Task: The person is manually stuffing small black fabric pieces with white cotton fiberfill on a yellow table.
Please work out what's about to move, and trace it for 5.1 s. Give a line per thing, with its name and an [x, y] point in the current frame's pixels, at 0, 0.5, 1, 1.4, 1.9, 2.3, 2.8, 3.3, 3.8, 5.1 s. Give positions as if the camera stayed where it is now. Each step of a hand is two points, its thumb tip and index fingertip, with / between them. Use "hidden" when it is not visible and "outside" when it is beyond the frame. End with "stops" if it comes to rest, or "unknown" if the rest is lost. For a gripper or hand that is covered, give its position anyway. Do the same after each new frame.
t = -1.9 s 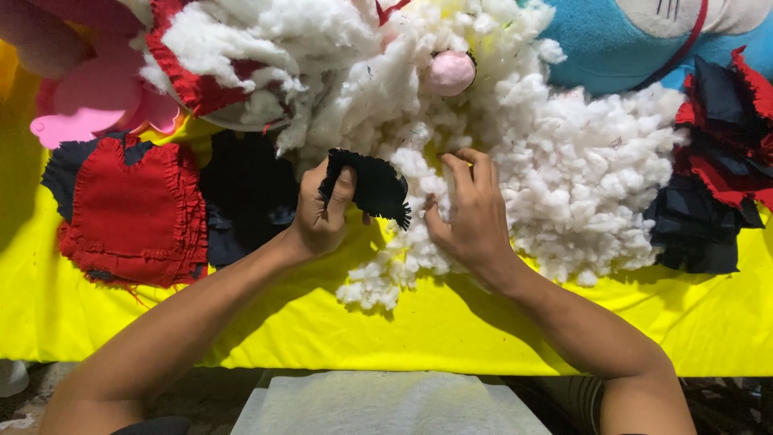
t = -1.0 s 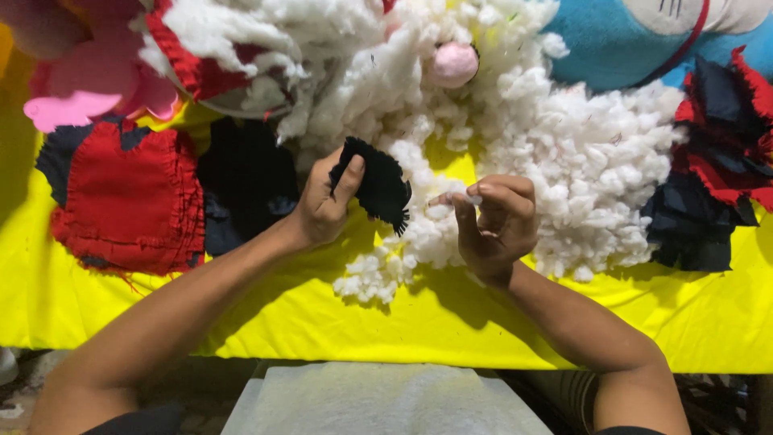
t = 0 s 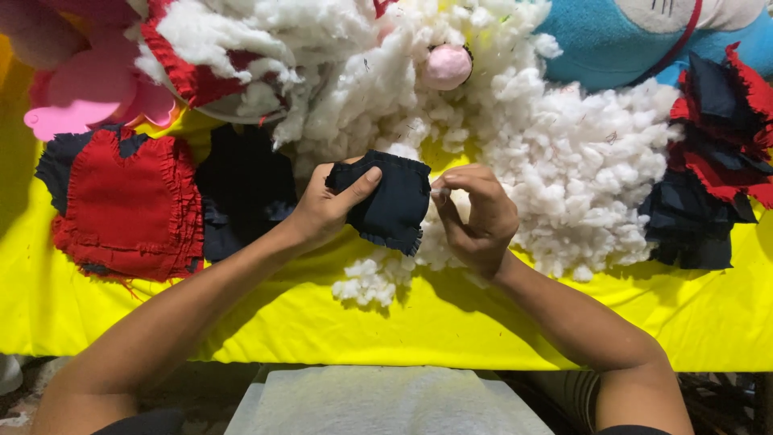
small black fabric pouch: [386, 201] [390, 201] [377, 176] [386, 203] [392, 210] [388, 201] [378, 178] [380, 180] [389, 199] [388, 197]
left hand: [378, 170]/[382, 197] [382, 177]/[386, 197] [369, 146]/[379, 159] [389, 181]/[383, 208] [389, 188]/[384, 208] [389, 178]/[391, 191] [363, 147]/[364, 147] [361, 167]/[367, 171] [405, 192]/[402, 193] [406, 206]/[395, 182]
right hand: [435, 190]/[445, 179] [435, 191]/[439, 180] [445, 206]/[457, 191] [429, 185]/[434, 181] [416, 204]/[414, 198] [424, 194]/[420, 191] [456, 190]/[450, 184] [426, 194]/[434, 191] [415, 204]/[434, 177] [427, 205]/[416, 195]

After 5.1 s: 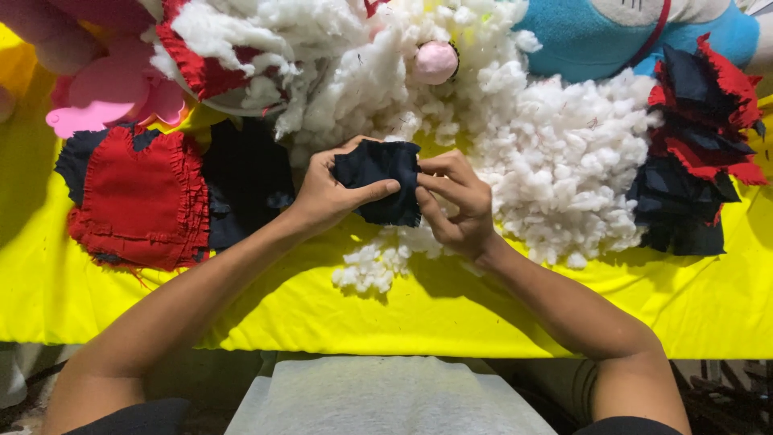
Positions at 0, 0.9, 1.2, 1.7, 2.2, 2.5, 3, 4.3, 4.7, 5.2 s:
small black fabric pouch: [383, 181] [387, 195] [391, 200] [398, 196] [397, 203] [392, 189] [393, 181] [387, 180] stops
white fiberfill tuft: hidden hidden hidden hidden hidden hidden hidden [418, 173] [434, 167] [420, 176]
left hand: [399, 189]/[389, 167] [386, 169]/[390, 191] [387, 174]/[401, 167] [393, 182]/[400, 192] [394, 177]/[408, 189] [380, 163]/[398, 174] [370, 154]/[388, 179] [374, 153]/[385, 171] [389, 158]/[389, 175] [387, 160]/[390, 173]
right hand: [419, 187]/[409, 179] [409, 212]/[409, 216] [412, 210]/[414, 220] [400, 214]/[397, 209] [397, 222]/[409, 222] [395, 210]/[408, 213] [428, 197]/[422, 172] [415, 172]/[421, 172] [428, 169]/[440, 163] [423, 172]/[426, 166]

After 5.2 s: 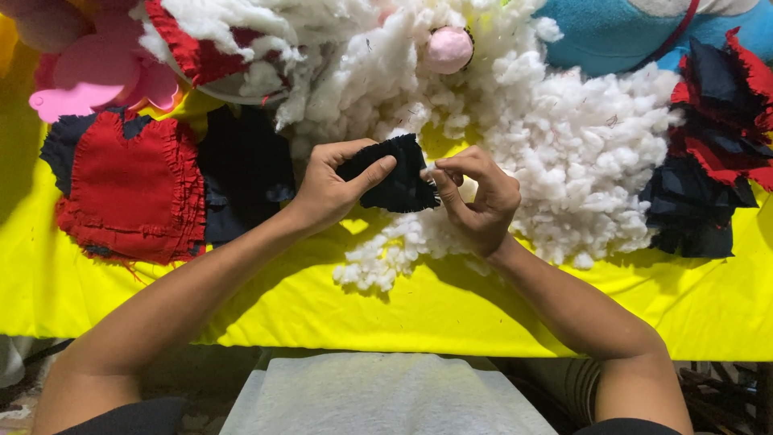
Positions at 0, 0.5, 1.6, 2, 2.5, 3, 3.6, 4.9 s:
small black fabric pouch: [393, 175] [390, 178] [382, 176] [384, 181] [384, 187] [387, 183] [386, 191] [395, 208]
white fiberfill tuft: [429, 173] [425, 176] [416, 184] [413, 187] [405, 187] [417, 190] [406, 190] hidden
left hand: [394, 156]/[397, 169] [392, 161]/[399, 162] [411, 181]/[395, 172] [406, 183]/[391, 182] [404, 188]/[394, 191] [405, 186]/[388, 191] [408, 195]/[396, 195] [415, 223]/[407, 219]
right hand: [432, 169]/[436, 163] [422, 179]/[430, 173] [408, 191]/[418, 172] [414, 190]/[421, 185] [412, 197]/[405, 188] [416, 195]/[423, 189] [419, 202]/[405, 196] [401, 221]/[391, 206]

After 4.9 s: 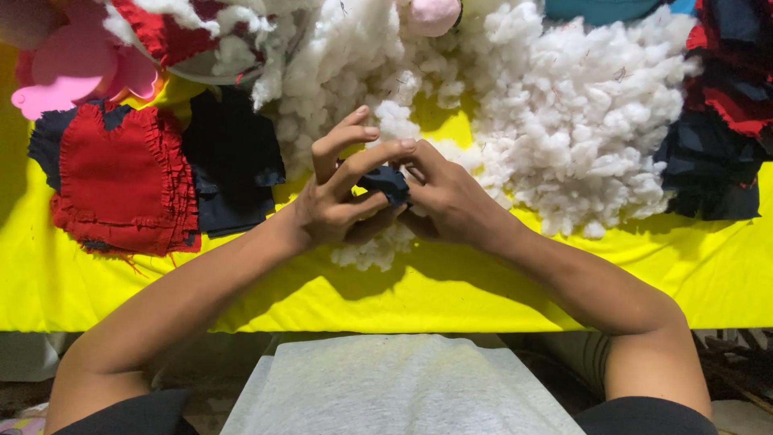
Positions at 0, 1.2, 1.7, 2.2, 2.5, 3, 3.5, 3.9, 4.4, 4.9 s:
small black fabric pouch: [384, 185] [392, 169] [395, 179] [380, 145] [380, 141] [375, 122] [376, 142] [377, 135] [389, 134] [390, 129]
white fiberfill tuft: hidden hidden hidden hidden hidden [429, 126] [415, 145] [452, 113] [401, 174] [412, 152]
left hand: [403, 198]/[396, 195] [375, 145]/[385, 130] [391, 161]/[403, 149] [370, 125]/[350, 93] [360, 123]/[372, 110] [377, 141]/[376, 102] [373, 134]/[373, 135] [358, 123]/[372, 123] [398, 175]/[388, 122] [378, 158]/[381, 122]
right hand: [393, 198]/[381, 182] [407, 175]/[431, 183] [402, 196]/[399, 181] [447, 100]/[441, 80] [435, 106]/[438, 95] [439, 135]/[444, 138] [420, 149]/[431, 143] [441, 118]/[461, 111] [407, 170]/[408, 174] [457, 151]/[441, 158]

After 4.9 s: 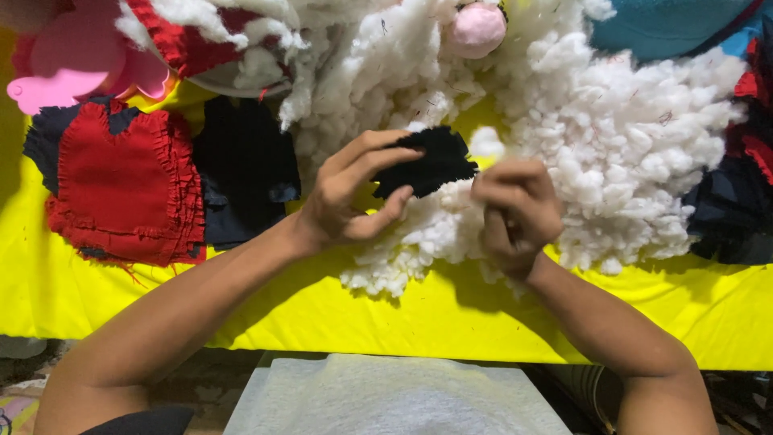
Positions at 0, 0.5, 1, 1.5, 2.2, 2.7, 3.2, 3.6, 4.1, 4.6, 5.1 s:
small black fabric pouch: [425, 163] [413, 168] [407, 161] [399, 172] [423, 199] [425, 222] [407, 189] [406, 198] [411, 210] [414, 214] [413, 184]
white fiberfill tuft: [445, 187] [457, 165] [445, 172] [424, 200] hidden hidden hidden hidden hidden hidden hidden
left hand: [409, 192]/[417, 155] [399, 178]/[414, 163] [414, 180]/[417, 165] [419, 188]/[400, 187] [431, 224]/[430, 204] [429, 213]/[434, 184] [404, 172]/[404, 151] [417, 180]/[418, 161] [430, 201]/[435, 179] [429, 210]/[443, 175] [399, 170]/[406, 154]
right hand: [491, 189]/[473, 192] [449, 173]/[464, 159] [450, 174]/[452, 164] [431, 200]/[432, 199] [442, 204]/[443, 196] [445, 207]/[468, 192] [445, 189]/[453, 189] [436, 199]/[432, 190] [424, 236]/[414, 229] [422, 229]/[430, 238] [482, 186]/[465, 175]

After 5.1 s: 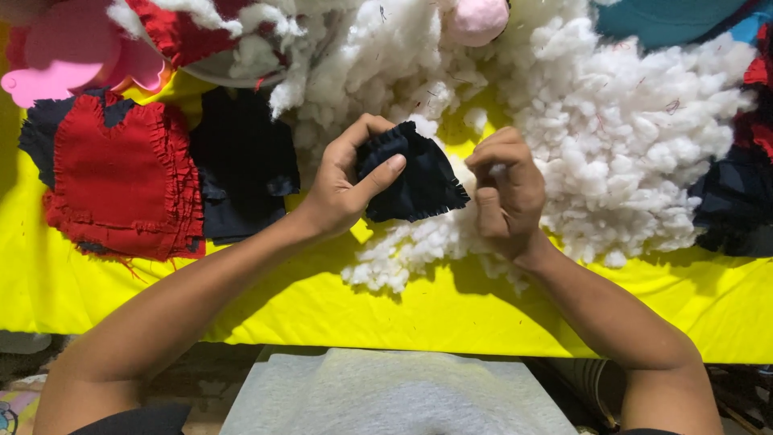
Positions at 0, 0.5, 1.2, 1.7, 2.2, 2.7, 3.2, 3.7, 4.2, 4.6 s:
small black fabric pouch: [412, 174] [408, 172] [399, 182] [397, 191] [402, 197] [404, 198] [400, 216] [401, 234] [415, 222] [404, 230]
white fiberfill tuft: hidden [459, 161] [440, 174] [433, 181] [435, 184] [437, 174] [434, 190] [428, 207] [435, 189] [428, 203]
left hand: [398, 161]/[405, 144] [400, 159]/[406, 148] [416, 176]/[416, 159] [418, 170]/[423, 171] [414, 170]/[424, 170] [413, 175]/[427, 166] [393, 155]/[430, 161] [421, 211]/[430, 206] [425, 203]/[426, 186] [424, 199]/[429, 196]
right hand: [483, 175]/[465, 164] [453, 159]/[468, 155] [437, 178]/[440, 180] [436, 176]/[432, 182] [439, 180]/[433, 191] [441, 178]/[435, 179] [439, 188]/[438, 194] [432, 206]/[430, 210] [438, 195]/[440, 194] [430, 205]/[432, 206]

